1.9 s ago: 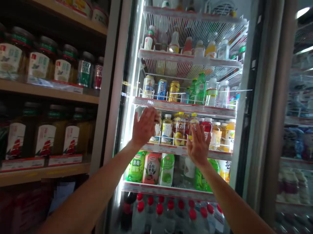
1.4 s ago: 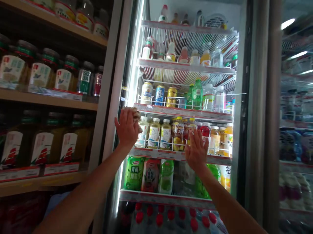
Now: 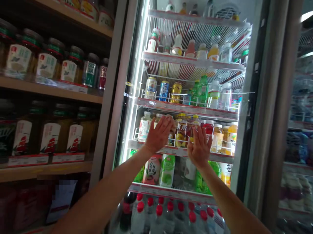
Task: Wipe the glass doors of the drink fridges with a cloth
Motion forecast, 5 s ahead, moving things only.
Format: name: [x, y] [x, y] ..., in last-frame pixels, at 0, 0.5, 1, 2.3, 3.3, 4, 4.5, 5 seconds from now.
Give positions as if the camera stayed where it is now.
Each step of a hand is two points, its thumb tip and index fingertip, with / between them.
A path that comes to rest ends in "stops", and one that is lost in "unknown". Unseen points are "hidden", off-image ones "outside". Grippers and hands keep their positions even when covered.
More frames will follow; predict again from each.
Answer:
crumpled beige cloth: [168, 124] [164, 138] [137, 132] [135, 130] [165, 137] [174, 142] [167, 124] [172, 121]
left hand: [163, 128]/[168, 117] [161, 144]/[166, 134] [146, 143]/[145, 131] [143, 141]/[141, 129] [161, 143]/[167, 134] [168, 145]/[176, 136] [170, 136]/[174, 126] [171, 131]/[174, 118]
right hand: [188, 141]/[194, 127] [188, 141]/[194, 128] [189, 141]/[194, 128] [189, 141]/[194, 128] [189, 141]/[194, 128] [190, 142]/[194, 129] [193, 142]/[197, 129] [199, 142]/[203, 128]

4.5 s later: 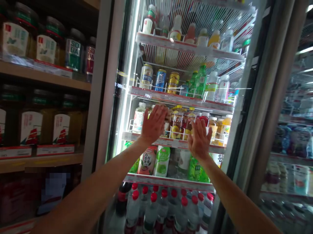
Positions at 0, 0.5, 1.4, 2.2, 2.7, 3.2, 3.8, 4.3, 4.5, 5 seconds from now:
crumpled beige cloth: [164, 115] [169, 113] [218, 120] [238, 131] [225, 135] [224, 141] [201, 154] [193, 161] [224, 161] [221, 168]
left hand: [166, 128]/[171, 117] [168, 123]/[171, 109] [158, 132]/[157, 117] [167, 140]/[168, 125] [167, 140]/[167, 126] [166, 142]/[166, 129] [165, 149]/[165, 136] [163, 156]/[164, 143] [162, 164]/[163, 151] [163, 165]/[162, 152]
right hand: [189, 134]/[193, 121] [195, 133]/[200, 120] [203, 126]/[211, 114] [220, 135]/[227, 124] [210, 142]/[218, 131] [209, 148]/[219, 138] [199, 161]/[202, 150] [195, 170]/[196, 158] [208, 168]/[216, 157] [208, 174]/[216, 165]

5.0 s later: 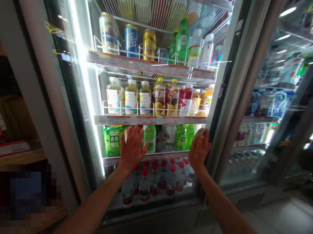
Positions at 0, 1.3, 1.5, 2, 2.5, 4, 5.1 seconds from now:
crumpled beige cloth: [202, 136] [172, 125] [148, 149] [139, 134] [132, 112] [216, 95] [178, 86]
left hand: [147, 144]/[143, 131] [131, 147]/[128, 134] [123, 148]/[116, 135] [107, 151]/[98, 137] [102, 140]/[91, 125] [129, 107]/[123, 88] [127, 106]/[122, 88]
right hand: [190, 143]/[197, 134] [167, 141]/[165, 130] [153, 154]/[144, 147] [140, 149]/[129, 141] [134, 132]/[124, 120] [203, 104]/[210, 91] [181, 95]/[178, 79]

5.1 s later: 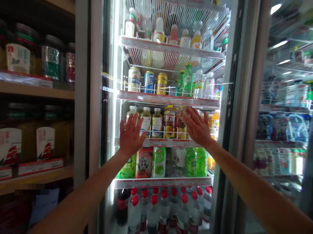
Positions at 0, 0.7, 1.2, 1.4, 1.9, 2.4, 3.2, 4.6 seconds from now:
crumpled beige cloth: [187, 114] [184, 103] [151, 117] [155, 93] [129, 104] [131, 143] [171, 152] [210, 157]
left hand: [145, 131]/[143, 117] [138, 120]/[133, 106] [123, 123]/[117, 107] [122, 127]/[116, 111] [111, 130]/[105, 115] [114, 135]/[111, 121] [154, 151]/[155, 138] [174, 181]/[177, 166]
right hand: [191, 121]/[188, 109] [184, 115]/[183, 101] [160, 124]/[148, 114] [156, 111]/[148, 97] [137, 117]/[125, 107] [142, 147]/[128, 143] [178, 157]/[169, 151] [206, 170]/[203, 159]

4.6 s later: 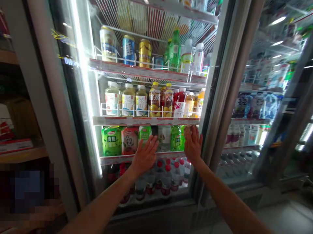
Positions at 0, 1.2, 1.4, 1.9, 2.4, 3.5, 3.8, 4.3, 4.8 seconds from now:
crumpled beige cloth: [189, 133] [133, 142] [125, 141] [109, 136] [105, 149] [142, 129] [150, 126] [162, 128] [197, 130]
left hand: [155, 154]/[159, 142] [106, 157]/[104, 142] [98, 158]/[97, 143] [87, 158]/[83, 142] [86, 156]/[83, 141] [124, 130]/[120, 115] [127, 130]/[124, 116] [126, 130]/[121, 115] [130, 136]/[125, 123]
right hand: [185, 144]/[183, 134] [138, 153]/[126, 147] [129, 153]/[118, 148] [114, 151]/[103, 144] [114, 153]/[101, 149] [146, 136]/[137, 128] [152, 131]/[148, 121] [162, 136]/[160, 126] [186, 137]/[190, 127]

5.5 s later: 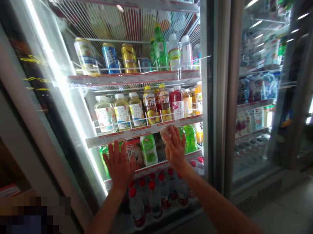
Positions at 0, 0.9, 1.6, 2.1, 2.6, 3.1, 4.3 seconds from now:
crumpled beige cloth: [168, 133] [183, 122] [169, 122] [176, 119] [176, 121] [187, 112] [181, 92]
right hand: [166, 144]/[161, 133] [174, 137]/[174, 125] [163, 136]/[159, 124] [171, 133]/[169, 120] [178, 130]/[175, 118] [188, 120]/[185, 109] [179, 103]/[177, 89]

